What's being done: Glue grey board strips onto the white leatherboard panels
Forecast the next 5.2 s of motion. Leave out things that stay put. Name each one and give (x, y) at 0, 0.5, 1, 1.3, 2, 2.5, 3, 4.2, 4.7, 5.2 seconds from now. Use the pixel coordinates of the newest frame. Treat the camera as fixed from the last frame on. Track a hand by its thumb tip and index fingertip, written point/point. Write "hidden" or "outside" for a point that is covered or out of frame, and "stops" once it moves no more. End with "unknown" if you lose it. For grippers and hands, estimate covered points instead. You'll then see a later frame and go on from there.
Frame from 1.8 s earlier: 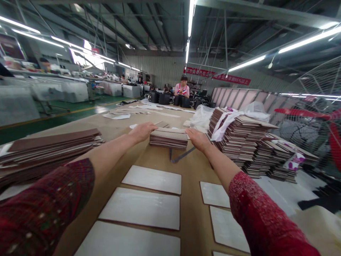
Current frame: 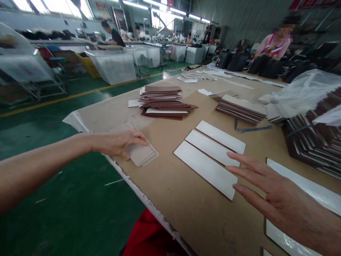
white leatherboard panel: (205, 167) (205, 167) (205, 167) (205, 167) (205, 167) (205, 167) (205, 167) (208, 173) (205, 180) (199, 195)
grey board strip: (134, 147) (142, 143) (179, 169) (179, 135) (160, 140) (219, 146) (262, 135) (266, 143) (260, 150) (221, 185)
grey board strip: hidden hidden hidden hidden (159, 137) (136, 145) (135, 147) (132, 142) stops
left hand: (129, 156)/(148, 146) (142, 153)/(156, 137) (177, 181)/(197, 165) (169, 154)/(171, 142) (170, 168)/(174, 155) (140, 161)/(142, 156) (147, 173)/(132, 180) (182, 166)/(193, 150) (183, 173)/(198, 156) (167, 174)/(181, 151)
right hand: (237, 185)/(224, 170) (217, 193)/(208, 175) (192, 198)/(189, 173) (194, 178)/(194, 159) (172, 183)/(171, 169) (227, 169)/(222, 155) (285, 189)/(274, 170) (298, 207)/(284, 182) (296, 217)/(284, 188) (263, 232)/(255, 202)

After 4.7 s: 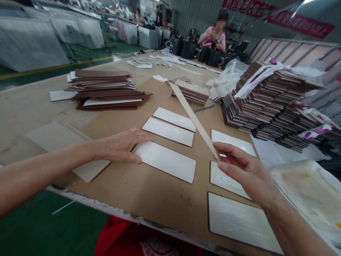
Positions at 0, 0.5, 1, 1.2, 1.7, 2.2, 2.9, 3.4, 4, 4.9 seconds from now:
white leatherboard panel: (164, 160) (160, 175) (160, 177) (160, 177) (160, 178) (158, 177) (158, 171) (156, 169) (156, 167) (160, 170)
grey board strip: (194, 120) (176, 159) (163, 167) (160, 165) (159, 166) (158, 166) (158, 167) (157, 166) (157, 165) (161, 169)
left hand: (142, 161)/(156, 141) (123, 167)/(137, 140) (129, 166)/(142, 141) (130, 165)/(142, 142) (130, 165)/(142, 143) (128, 166)/(142, 144) (130, 161)/(140, 149) (130, 161)/(141, 149) (132, 166)/(142, 157) (133, 180)/(145, 162)
right hand: (217, 161)/(214, 146) (206, 181)/(201, 162) (195, 182)/(188, 167) (193, 184)/(187, 167) (190, 184)/(186, 169) (189, 186)/(184, 170) (188, 190)/(183, 173) (187, 191)/(182, 174) (168, 208)/(172, 175) (184, 200)/(187, 174)

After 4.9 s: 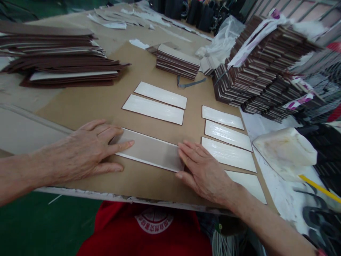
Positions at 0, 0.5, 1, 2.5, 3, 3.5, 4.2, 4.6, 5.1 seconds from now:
white leatherboard panel: (149, 151) (141, 183) (160, 115) (181, 56) (181, 53) stops
white leatherboard panel: (153, 110) (153, 110) (153, 110) (153, 110) (153, 110) (147, 138) (147, 143) stops
grey board strip: (150, 149) (141, 182) (160, 114) (181, 55) (181, 52) stops
grey board strip: (29, 135) (29, 135) (29, 135) (29, 135) (29, 135) (29, 135) (31, 141) (14, 139) (92, 148)
right hand: (176, 176)/(178, 152) (175, 199)/(171, 186) (207, 121)/(196, 113) (196, 59)/(199, 59) (184, 126)/(186, 114) (184, 162)/(184, 142) (194, 173)/(184, 155) (189, 174)/(179, 159) (141, 176)/(133, 146)

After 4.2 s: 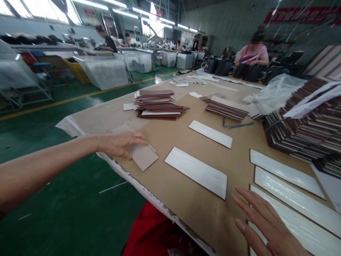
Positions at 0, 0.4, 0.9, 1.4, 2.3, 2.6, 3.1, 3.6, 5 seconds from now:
white leatherboard panel: (196, 171) (196, 171) (196, 171) (195, 171) (196, 178) (196, 174) (195, 174) (192, 171) (188, 168)
grey board strip: (136, 148) (134, 145) (175, 164) (220, 156) (195, 166) (195, 166) (195, 167) (194, 166) (191, 165)
left hand: (131, 155)/(148, 146) (130, 150)/(145, 142) (170, 175)/(187, 160) (168, 162)/(180, 141) (169, 162)/(179, 146) (170, 161)/(179, 146) (170, 161)/(179, 147) (169, 160)/(177, 150) (169, 158)/(175, 153)
right hand: (242, 224)/(231, 197) (237, 221)/(226, 199) (194, 198)/(192, 170) (245, 189)/(242, 171) (226, 189)/(216, 171) (224, 190)/(215, 173) (225, 191)/(215, 174) (222, 194)/(214, 174) (216, 193)/(211, 181)

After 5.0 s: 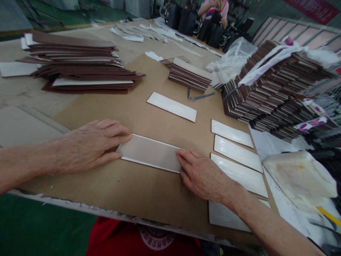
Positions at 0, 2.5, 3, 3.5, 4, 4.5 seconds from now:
white leatherboard panel: (151, 154) (196, 65) (194, 68) stops
white leatherboard panel: (172, 107) (172, 107) (172, 107) (172, 107) (162, 137) (152, 169)
grey board strip: (151, 152) (196, 64) (194, 67) stops
left hand: (121, 149)/(131, 139) (177, 64)/(179, 59) unknown
right hand: (182, 174)/(177, 161) (217, 73)/(213, 73) (216, 75)/(213, 70) (195, 99)/(195, 92) (182, 155)/(180, 136) (189, 185)/(184, 164)

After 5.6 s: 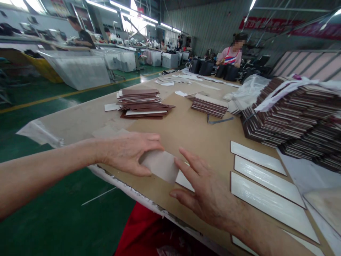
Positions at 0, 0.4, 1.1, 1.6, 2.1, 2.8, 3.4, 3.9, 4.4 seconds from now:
white leatherboard panel: (184, 178) (184, 178) (174, 177) (175, 177) (175, 176) (175, 172) stops
grey board strip: (152, 159) (195, 141) (179, 169) (179, 170) (178, 170) (175, 169) stops
left hand: (150, 171)/(163, 154) (154, 152)/(163, 122) (150, 166)/(161, 144) (150, 165)/(160, 146) (151, 163)/(160, 147) (151, 164)/(160, 153) (152, 161)/(159, 153) (152, 162)/(159, 154) (156, 174)/(164, 164)
right hand: (176, 191)/(173, 162) (216, 168)/(214, 152) (209, 188)/(201, 171) (205, 185)/(198, 169) (204, 187)/(197, 172) (203, 188)/(194, 173) (201, 192)/(195, 175) (203, 190)/(194, 177) (182, 204)/(183, 178)

